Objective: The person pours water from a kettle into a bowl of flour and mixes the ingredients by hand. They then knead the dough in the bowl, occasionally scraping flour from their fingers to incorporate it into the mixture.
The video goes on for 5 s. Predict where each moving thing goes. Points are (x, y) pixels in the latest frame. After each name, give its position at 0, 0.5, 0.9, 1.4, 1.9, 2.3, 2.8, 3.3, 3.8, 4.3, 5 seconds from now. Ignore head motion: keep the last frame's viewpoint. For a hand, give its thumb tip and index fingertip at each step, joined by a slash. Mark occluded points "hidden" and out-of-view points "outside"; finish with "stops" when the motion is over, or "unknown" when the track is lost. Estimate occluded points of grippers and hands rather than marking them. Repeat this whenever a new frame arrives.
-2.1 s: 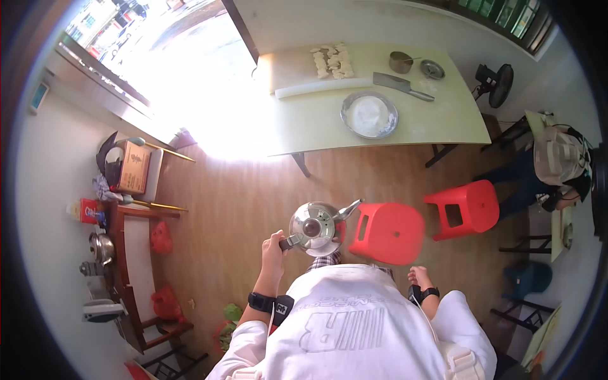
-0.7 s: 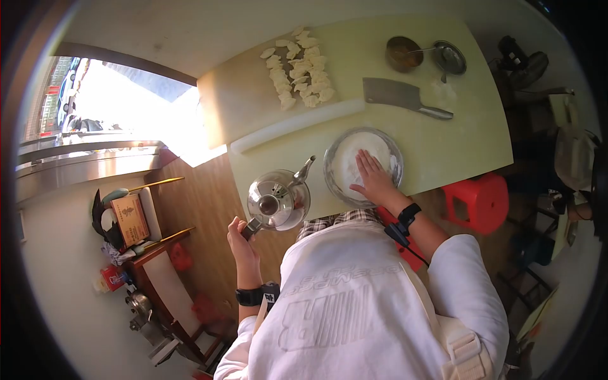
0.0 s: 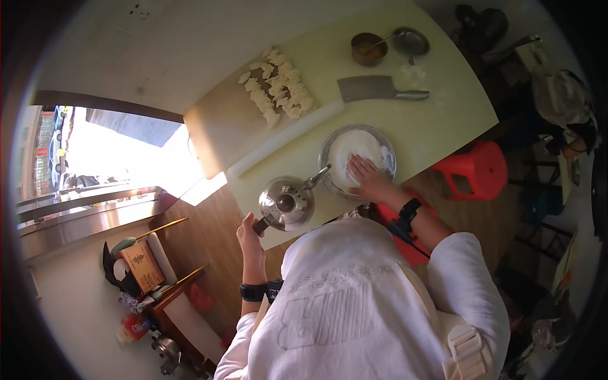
stainless steel kettle: (287, 204) (283, 207) (283, 199) (284, 194) (288, 190) (288, 190) (287, 190) (285, 194) (285, 195) (285, 195) (287, 190)
left hand: (247, 214)/(256, 226) (244, 215)/(251, 228) (243, 211)/(258, 216) (247, 209)/(257, 217) (252, 206)/(262, 205) (251, 205)/(263, 208) (251, 205)/(258, 204) (249, 207)/(254, 209) (246, 209)/(255, 213) (247, 209)/(253, 213) (248, 205)/(259, 210)
right hand: (350, 192)/(352, 163) (340, 187)/(345, 158) (348, 166)/(359, 139) (357, 153)/(377, 144) (364, 153)/(368, 143) (359, 156)/(364, 159) (376, 139)/(373, 150) (422, 72)/(422, 80) (417, 77)/(418, 69) (385, 114)/(394, 107) (351, 160)/(352, 154)

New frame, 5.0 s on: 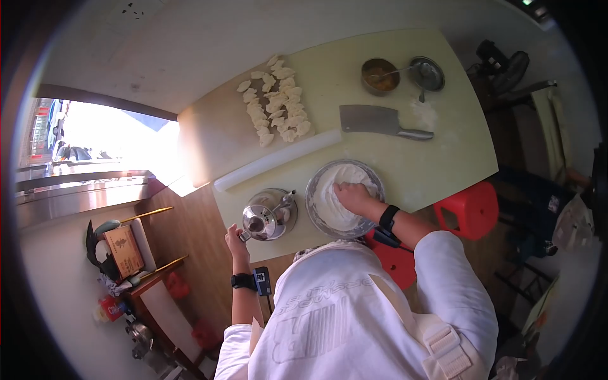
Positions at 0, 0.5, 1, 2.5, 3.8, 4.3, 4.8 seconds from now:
left hand: (230, 224)/(240, 231) (234, 224)/(241, 231) (234, 224)/(241, 231) (233, 225)/(238, 229) (236, 226)/(238, 227) (240, 225)/(242, 226) (246, 221)/(246, 219)
right hand: (339, 195)/(341, 188) (360, 176)/(364, 177) (388, 158)/(386, 151) (427, 162)/(419, 158) (435, 145)/(437, 147) (402, 164)/(410, 155) (317, 226)/(320, 201)

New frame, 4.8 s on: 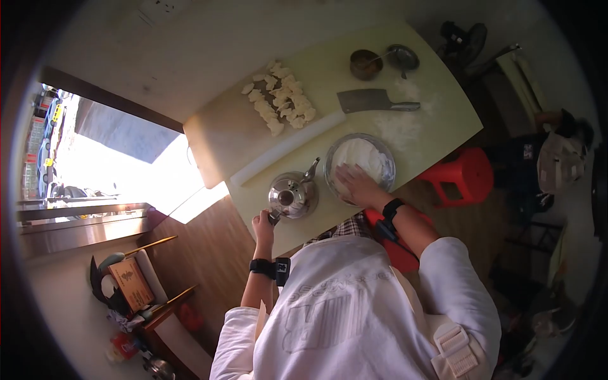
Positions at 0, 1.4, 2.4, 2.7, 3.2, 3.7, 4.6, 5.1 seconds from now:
stainless steel kettle: (293, 195) (292, 195) (291, 197) (292, 195) (292, 196) (292, 196) (311, 193) (305, 190)
left hand: (267, 212)/(267, 210) (268, 210)/(270, 213) (267, 216)/(265, 211) (268, 210)/(266, 214) (267, 211)/(268, 213) (263, 208)/(270, 214) (282, 181)/(278, 203) (278, 181)/(275, 202)
right hand: (341, 196)/(339, 172) (372, 173)/(376, 153) (353, 197)/(354, 176) (365, 197)/(363, 181) unknown

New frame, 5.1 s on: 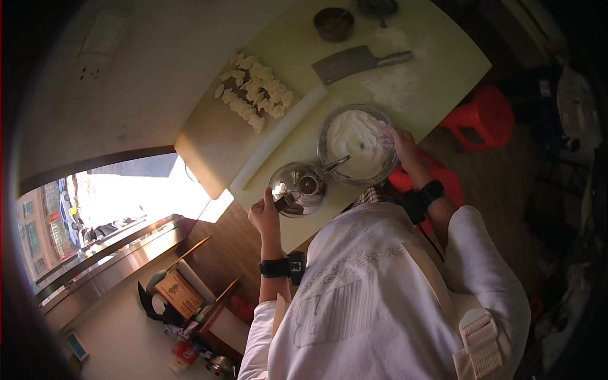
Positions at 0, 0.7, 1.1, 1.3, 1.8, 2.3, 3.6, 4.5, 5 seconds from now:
stainless steel kettle: (297, 189) (295, 190) (296, 191) (295, 191) (297, 186) (276, 180) stops
left hand: (266, 187)/(271, 207) (265, 188)/(269, 207) (265, 189)/(269, 207) (266, 190)/(269, 208) (261, 196)/(265, 210) (245, 199)/(253, 210) (224, 230)/(237, 233) (247, 238)/(259, 239) (263, 236)/(276, 238)
right hand: (391, 124)/(382, 130) (392, 124)/(382, 132) (392, 123)/(381, 131) (393, 123)/(382, 131) (401, 124)/(389, 132) (406, 128)/(395, 132) (398, 171)/(398, 165) (371, 126)/(371, 120) (351, 123)/(348, 114)

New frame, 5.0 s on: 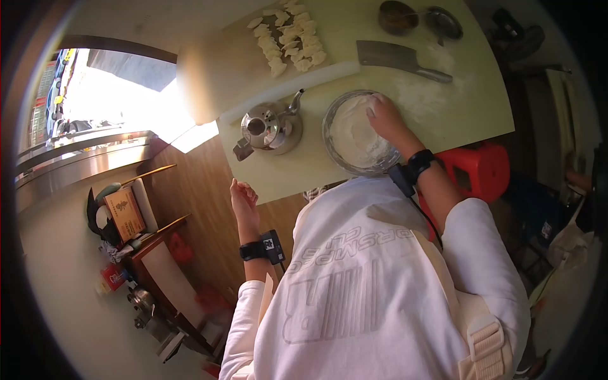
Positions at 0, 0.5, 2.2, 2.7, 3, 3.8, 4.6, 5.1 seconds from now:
right hand: (370, 109)/(371, 99) (382, 108)/(378, 104) (361, 106)/(360, 105) (339, 136)/(335, 131) (363, 138)/(362, 135) (372, 165)/(368, 164) (375, 162)/(374, 162) (381, 160)/(382, 161)

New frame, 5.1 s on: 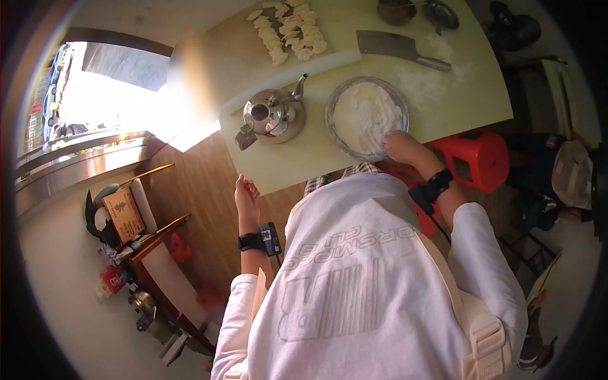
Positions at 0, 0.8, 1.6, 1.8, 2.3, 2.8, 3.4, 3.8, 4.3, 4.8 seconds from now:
right hand: (386, 146)/(387, 147) (393, 127)/(390, 115) (376, 117)/(392, 98) (364, 116)/(381, 98) (377, 123)/(394, 109) (379, 136)/(391, 124) (362, 127)/(379, 120) (372, 125)/(384, 115) (368, 136)/(367, 144) (367, 128)/(363, 130)

